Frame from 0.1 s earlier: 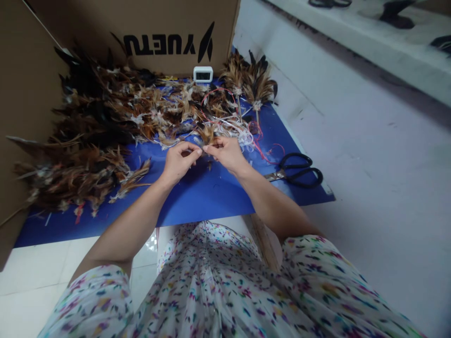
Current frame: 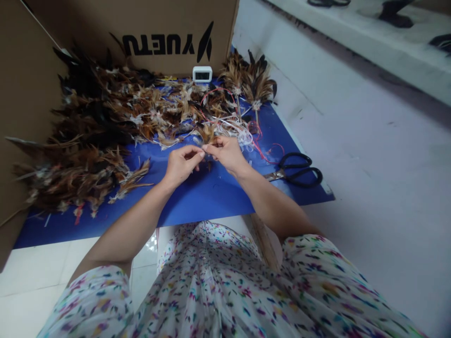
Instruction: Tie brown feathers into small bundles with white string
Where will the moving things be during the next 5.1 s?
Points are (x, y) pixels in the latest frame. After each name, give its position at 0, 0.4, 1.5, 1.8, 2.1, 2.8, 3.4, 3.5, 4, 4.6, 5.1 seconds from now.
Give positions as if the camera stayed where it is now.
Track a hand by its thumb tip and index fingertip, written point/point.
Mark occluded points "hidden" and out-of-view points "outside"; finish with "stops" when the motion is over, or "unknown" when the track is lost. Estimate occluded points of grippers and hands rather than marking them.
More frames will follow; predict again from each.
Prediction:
small brown feather bundle: (207, 140) (207, 139) (205, 140) (206, 141) (204, 141) (201, 143) (201, 147) stops
left hand: (206, 153)/(204, 155) (208, 152)/(206, 158) (201, 148)/(196, 150) (204, 148)/(197, 149) (204, 149)/(198, 151) (204, 149)/(198, 152) (207, 154)/(195, 151) (207, 154)/(195, 153) (208, 157)/(200, 156) stops
right hand: (201, 146)/(207, 148) (198, 144)/(207, 148) (198, 152)/(210, 154) (201, 152)/(209, 155) (202, 151)/(208, 155) (203, 153)/(204, 154) (204, 154)/(204, 156) (205, 154)/(205, 157) (207, 154)/(205, 157) (204, 155)/(203, 158) (204, 152)/(202, 153)

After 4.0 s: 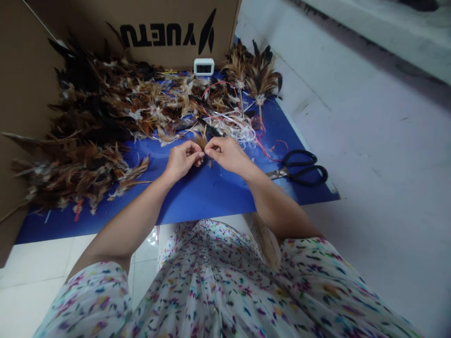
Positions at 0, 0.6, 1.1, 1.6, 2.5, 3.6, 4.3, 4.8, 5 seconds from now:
small brown feather bundle: (202, 145) (200, 147) (199, 146) (200, 146) (200, 146) (200, 153) (201, 154) (206, 158) (207, 159)

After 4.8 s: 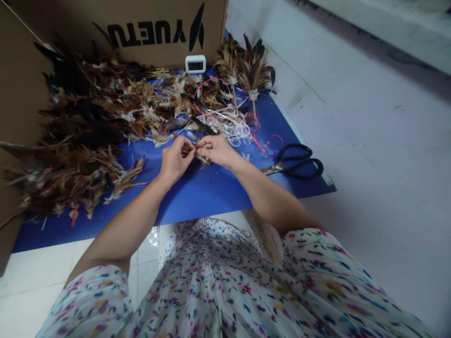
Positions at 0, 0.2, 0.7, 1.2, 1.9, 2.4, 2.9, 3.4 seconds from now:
left hand: (197, 154)/(191, 149) (197, 152)/(191, 148) (196, 150)/(188, 147) (196, 148)/(186, 146) (197, 147)/(181, 143) (191, 146)/(178, 141) (188, 148)/(182, 141) (192, 150)/(198, 147)

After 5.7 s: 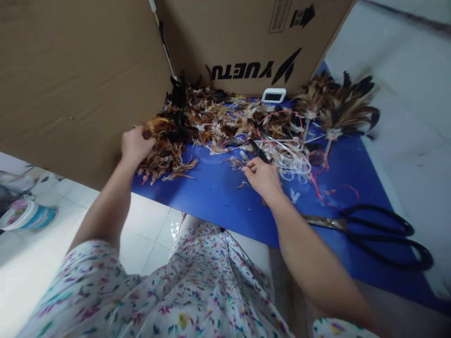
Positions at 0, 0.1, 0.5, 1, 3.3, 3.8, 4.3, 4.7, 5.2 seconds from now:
small brown feather bundle: (155, 128) (132, 143) hidden hidden hidden hidden hidden hidden hidden
black-handled scissors: (363, 231) (363, 231) (363, 231) (363, 231) (363, 231) (363, 231) (363, 231) (363, 231) (361, 218)
left hand: (153, 142)/(151, 139) (136, 146)/(130, 140) (183, 125)/(189, 120) (245, 142)/(246, 134) (249, 131)/(243, 121) (250, 130)/(244, 120) (250, 130)/(243, 120) (250, 131)/(243, 121) (264, 141)/(267, 128)
right hand: (246, 169)/(245, 169) (246, 165)/(247, 166) (247, 166)/(242, 154) (219, 175)/(212, 174) unknown

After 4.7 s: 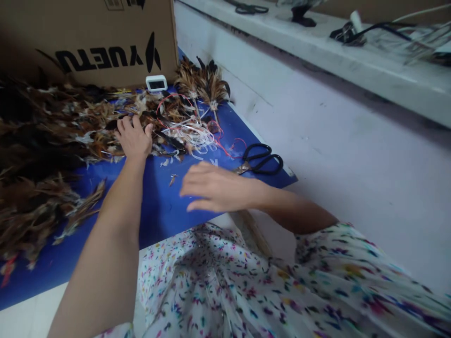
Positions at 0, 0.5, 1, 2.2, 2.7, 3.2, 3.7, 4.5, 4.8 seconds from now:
black-handled scissors: (256, 161) (252, 158) (231, 138) stops
clump of loose brown feathers: hidden hidden hidden (112, 119) (115, 113) (129, 133) (133, 164) stops
left hand: (151, 126)/(138, 118) (168, 131)/(164, 118) (189, 149)/(190, 135) (122, 124)/(93, 109) (116, 110)/(111, 105) (136, 125)/(132, 123) (118, 131)/(119, 127) (126, 160)/(130, 158) (141, 163)/(144, 161)
right hand: (187, 213)/(183, 199) (232, 170)/(229, 156) (217, 149)/(215, 135) (173, 194)/(163, 180) (173, 192)/(163, 180) (173, 191)/(164, 179) (173, 189)/(164, 179) (174, 183)/(166, 177) (174, 184)/(166, 176)

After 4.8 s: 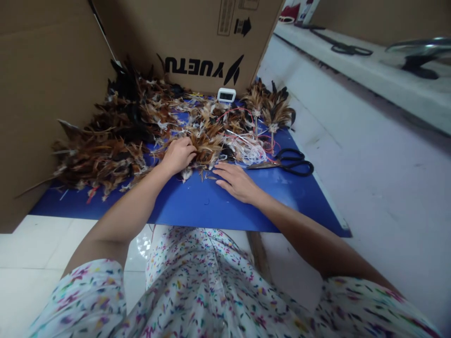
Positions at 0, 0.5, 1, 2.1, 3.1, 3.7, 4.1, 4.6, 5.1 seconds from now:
tuft of golden-brown feathers: (200, 147) (204, 147) (205, 148) (199, 146) (156, 130) hidden hidden hidden hidden
long reddish-brown feather: hidden hidden hidden hidden hidden hidden (188, 142) (208, 155) (224, 134)
left hand: (195, 153)/(196, 153) (197, 145)/(197, 149) (194, 145)/(196, 143) (203, 146)/(195, 150) (164, 135)/(163, 131) (171, 141)/(175, 138) (184, 140)/(184, 137) (202, 155)/(200, 153) (196, 140)/(193, 141)
right hand: (217, 182)/(211, 172) (220, 162)/(216, 152) (219, 157)/(218, 159) (211, 165)/(213, 160) (212, 166)/(211, 163) (211, 169)/(208, 166) (218, 161)/(216, 151) (216, 163)/(211, 159) (220, 154)/(225, 158)

